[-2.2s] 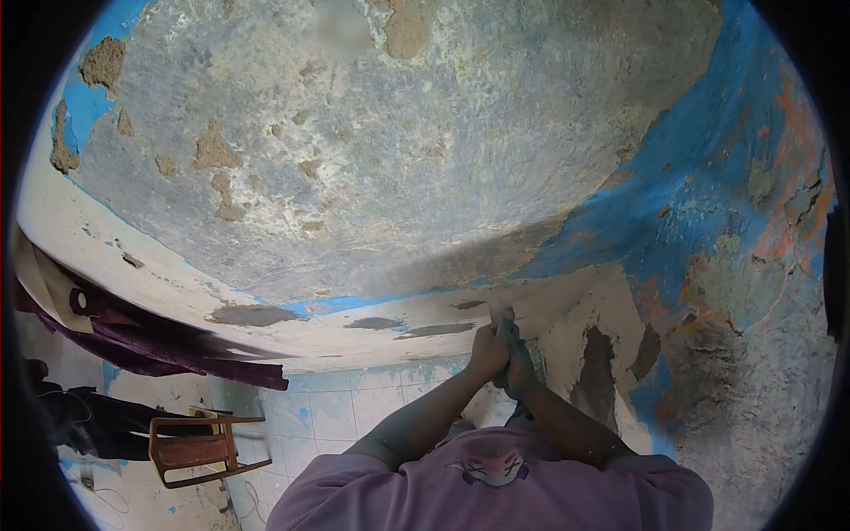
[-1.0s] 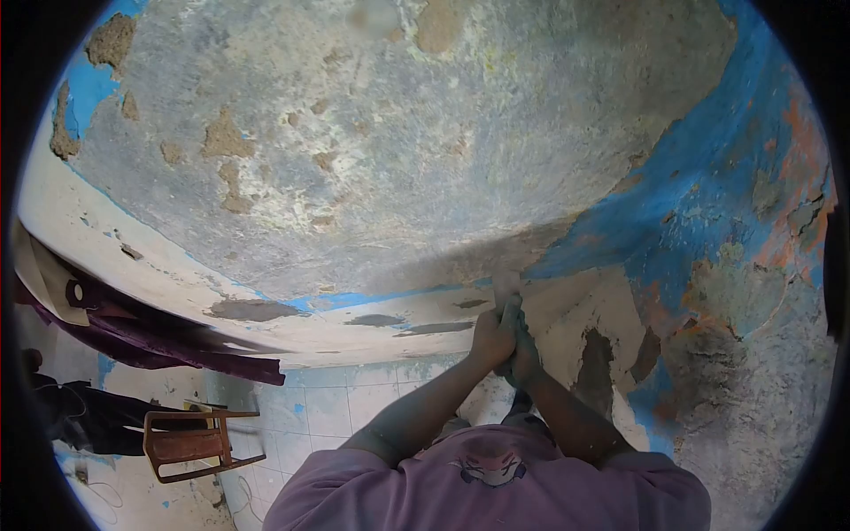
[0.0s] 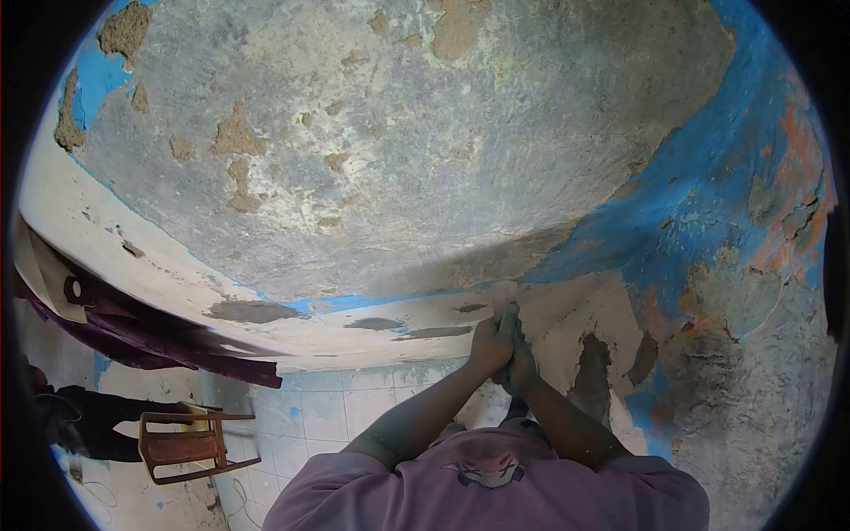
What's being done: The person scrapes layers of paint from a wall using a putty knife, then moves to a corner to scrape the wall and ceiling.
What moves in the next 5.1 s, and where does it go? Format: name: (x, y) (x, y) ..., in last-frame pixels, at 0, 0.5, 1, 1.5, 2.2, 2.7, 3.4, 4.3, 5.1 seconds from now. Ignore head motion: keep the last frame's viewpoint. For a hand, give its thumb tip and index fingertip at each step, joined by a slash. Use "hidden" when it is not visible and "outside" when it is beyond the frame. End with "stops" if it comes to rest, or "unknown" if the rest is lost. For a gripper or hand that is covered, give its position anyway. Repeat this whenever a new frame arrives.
metal putty knife: (506, 304) (507, 307) (508, 305) (506, 301) (504, 313) (502, 353) (485, 327) (482, 307) (486, 318)
left hand: (513, 308)/(517, 332) (516, 311)/(517, 335) (514, 307)/(520, 330) (514, 305)/(520, 332) (506, 331)/(511, 333) (507, 354)/(505, 354) (474, 353)/(485, 362) (487, 337)/(488, 337) (500, 350)/(499, 347)
right hand: (519, 324)/(496, 339) (514, 331)/(495, 343) (517, 328)/(494, 337) (515, 326)/(493, 338) (507, 345)/(489, 353) (517, 366)/(499, 370) (487, 325)/(472, 342) (484, 299)/(474, 330) (488, 309)/(476, 340)

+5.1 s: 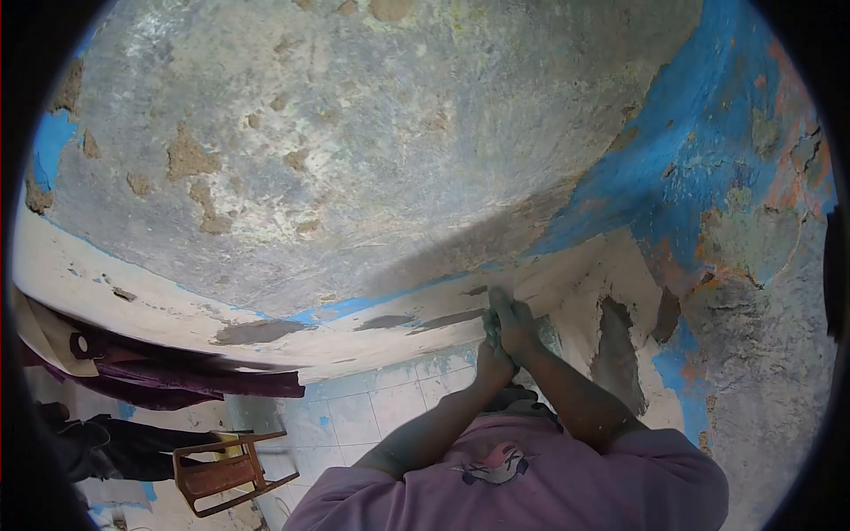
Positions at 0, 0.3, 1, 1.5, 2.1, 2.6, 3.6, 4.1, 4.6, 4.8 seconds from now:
metal putty knife: (497, 299) (491, 298) (484, 295) (484, 301) (484, 291) (479, 288) (489, 312) (478, 317) (467, 309) (468, 306)
left hand: (517, 329)/(516, 325) (505, 334)/(506, 328) (496, 326)/(500, 336) (490, 337)/(500, 341) (487, 327)/(482, 314) (490, 325)/(491, 331) (467, 335)/(486, 337) (470, 314)/(486, 316) (462, 303)/(475, 315) (459, 299)/(473, 313)
right hand: (498, 289)/(490, 323) (490, 292)/(485, 328) (481, 291)/(479, 324) (484, 299)/(478, 332) (482, 287)/(478, 324) (481, 286)/(476, 321) (493, 329)/(482, 335) (465, 347)/(473, 326) (447, 340)/(465, 319) (446, 335)/(464, 316)

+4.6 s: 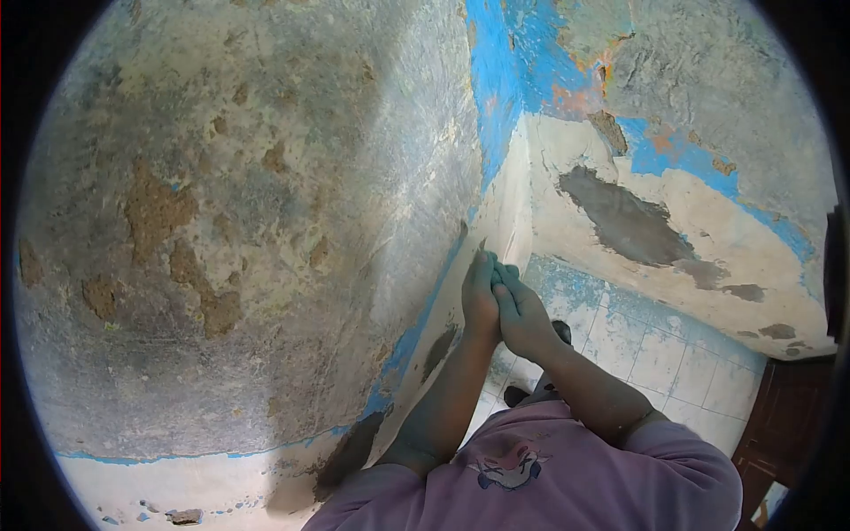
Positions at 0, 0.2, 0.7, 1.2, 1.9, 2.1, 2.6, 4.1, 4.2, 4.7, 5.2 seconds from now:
metal putty knife: (487, 258) (486, 255) (496, 258) (481, 237) (486, 250) (481, 240) (483, 236) (482, 224) (483, 241) (487, 226) (506, 265)
left hand: (480, 259)/(497, 258) (475, 258)/(494, 258) (483, 254)/(505, 254) (482, 243)/(505, 249) (479, 242)/(500, 252) (482, 245)/(503, 251) (480, 246)/(498, 249) (485, 240)/(502, 234) (483, 248)/(499, 240) (487, 241)/(507, 236) (516, 265)/(530, 266)
right hand: (501, 290)/(494, 267) (496, 288)/(491, 266) (505, 282)/(500, 255) (499, 274)/(491, 250) (498, 278)/(492, 253) (499, 282)/(493, 259) (495, 280)/(491, 259) (506, 271)/(501, 243) (508, 278)/(503, 249) (508, 265)/(506, 234) (534, 275)/(524, 298)

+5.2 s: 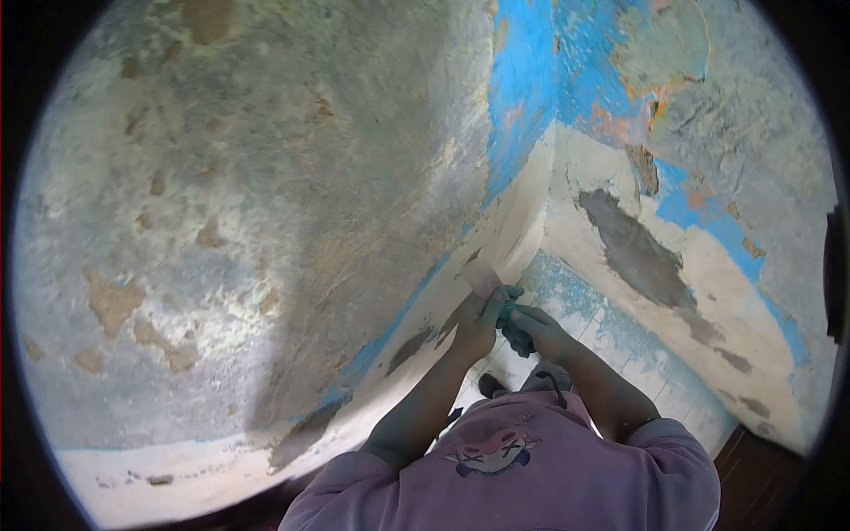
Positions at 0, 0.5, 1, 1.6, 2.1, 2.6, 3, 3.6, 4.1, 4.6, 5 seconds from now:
metal putty knife: (490, 289) (499, 268) (478, 241) (481, 250) (479, 245) (486, 258) (487, 256) (488, 256) (474, 235) (473, 251) (467, 272)
left hand: (499, 293)/(515, 294) (502, 270)/(528, 274) (483, 241)/(510, 254) (491, 248)/(513, 265) (491, 250)/(512, 268) (496, 258)/(515, 274) (496, 256)/(518, 270) (497, 255)/(518, 270) (489, 238)/(508, 256) (485, 253)/(507, 266) (480, 274)/(498, 286)
right hand: (515, 309)/(500, 327) (519, 281)/(509, 271) (505, 260)/(494, 267) (508, 265)/(499, 275) (508, 261)/(500, 272) (516, 273)/(504, 297) (512, 261)/(500, 283) (514, 268)/(501, 285) (504, 256)/(490, 270) (504, 269)/(493, 283) (500, 286)/(488, 301)

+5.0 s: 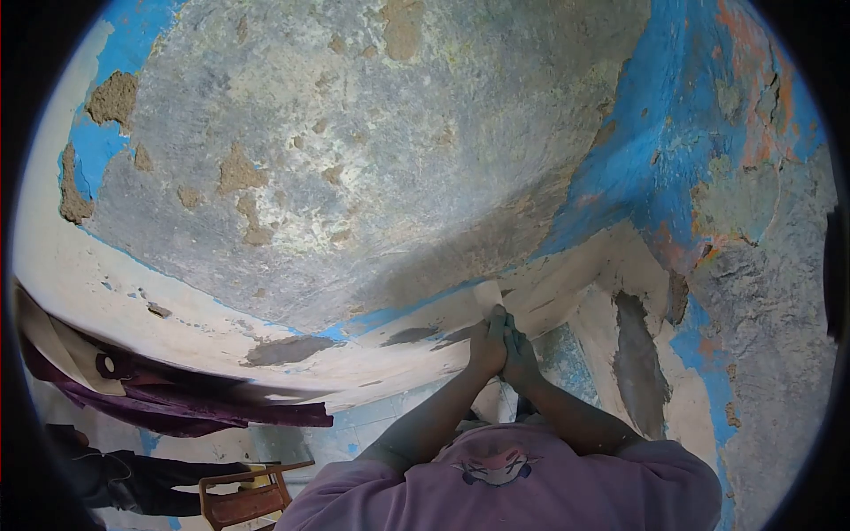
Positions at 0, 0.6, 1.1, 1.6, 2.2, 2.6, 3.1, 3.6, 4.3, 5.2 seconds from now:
metal putty knife: (491, 301) (490, 301) (490, 325) (452, 350) (396, 366) (402, 329) (406, 345) (414, 341) (467, 327) (593, 197)
left hand: (500, 308)/(508, 326) (496, 305)/(510, 324) (493, 329)/(505, 347) (458, 377)/(467, 362) (400, 381)/(414, 389) (401, 349)/(409, 360) (415, 354)/(423, 365) (416, 355)/(428, 359) (463, 345)/(482, 342) (592, 272)/(594, 258)
right hand: (509, 326)/(494, 333) (505, 326)/(490, 335) (504, 349)/(488, 359) (475, 373)/(455, 391) (407, 393)/(400, 382) (409, 365)/(411, 351) (409, 369)/(406, 370) (416, 372)/(415, 361) (454, 369)/(463, 352) (596, 240)/(611, 204)

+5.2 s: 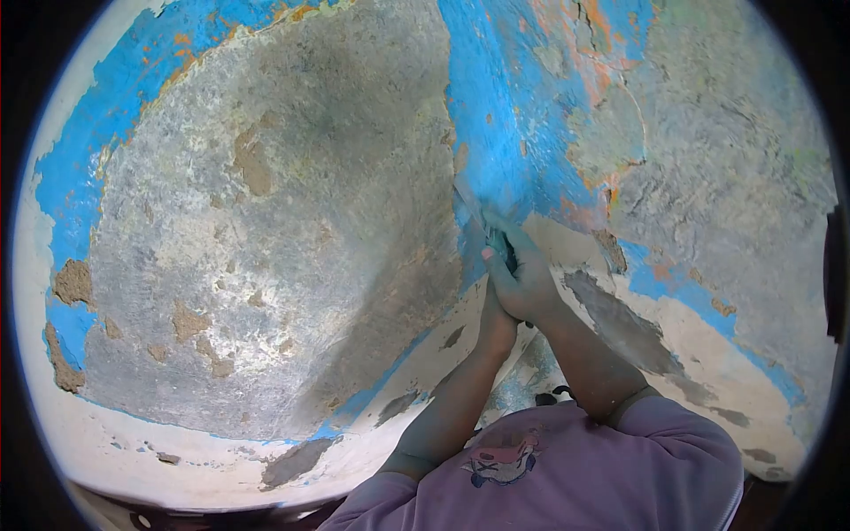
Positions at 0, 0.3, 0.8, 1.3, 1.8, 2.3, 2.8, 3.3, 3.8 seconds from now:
metal putty knife: (477, 215) (477, 191) (486, 169) (447, 118) (441, 85) (447, 39) (443, 40) (435, 32) (436, 9)
left hand: (510, 276)/(510, 263) (515, 262)/(518, 250) (523, 240)/(506, 215) (478, 206)/(485, 183) (481, 178)/(488, 156) (511, 142)/(495, 121) (516, 145)/(505, 127) (507, 119)/(499, 102) (503, 97)/(493, 93)
right hand: (492, 250)/(491, 213) (497, 230)/(492, 189) (487, 200)/(496, 151) (447, 141)/(453, 105) (442, 106)/(455, 82) (458, 62)/(460, 42) (447, 66)/(446, 41) (441, 40)/(445, 23) (441, 24)/(451, 15)

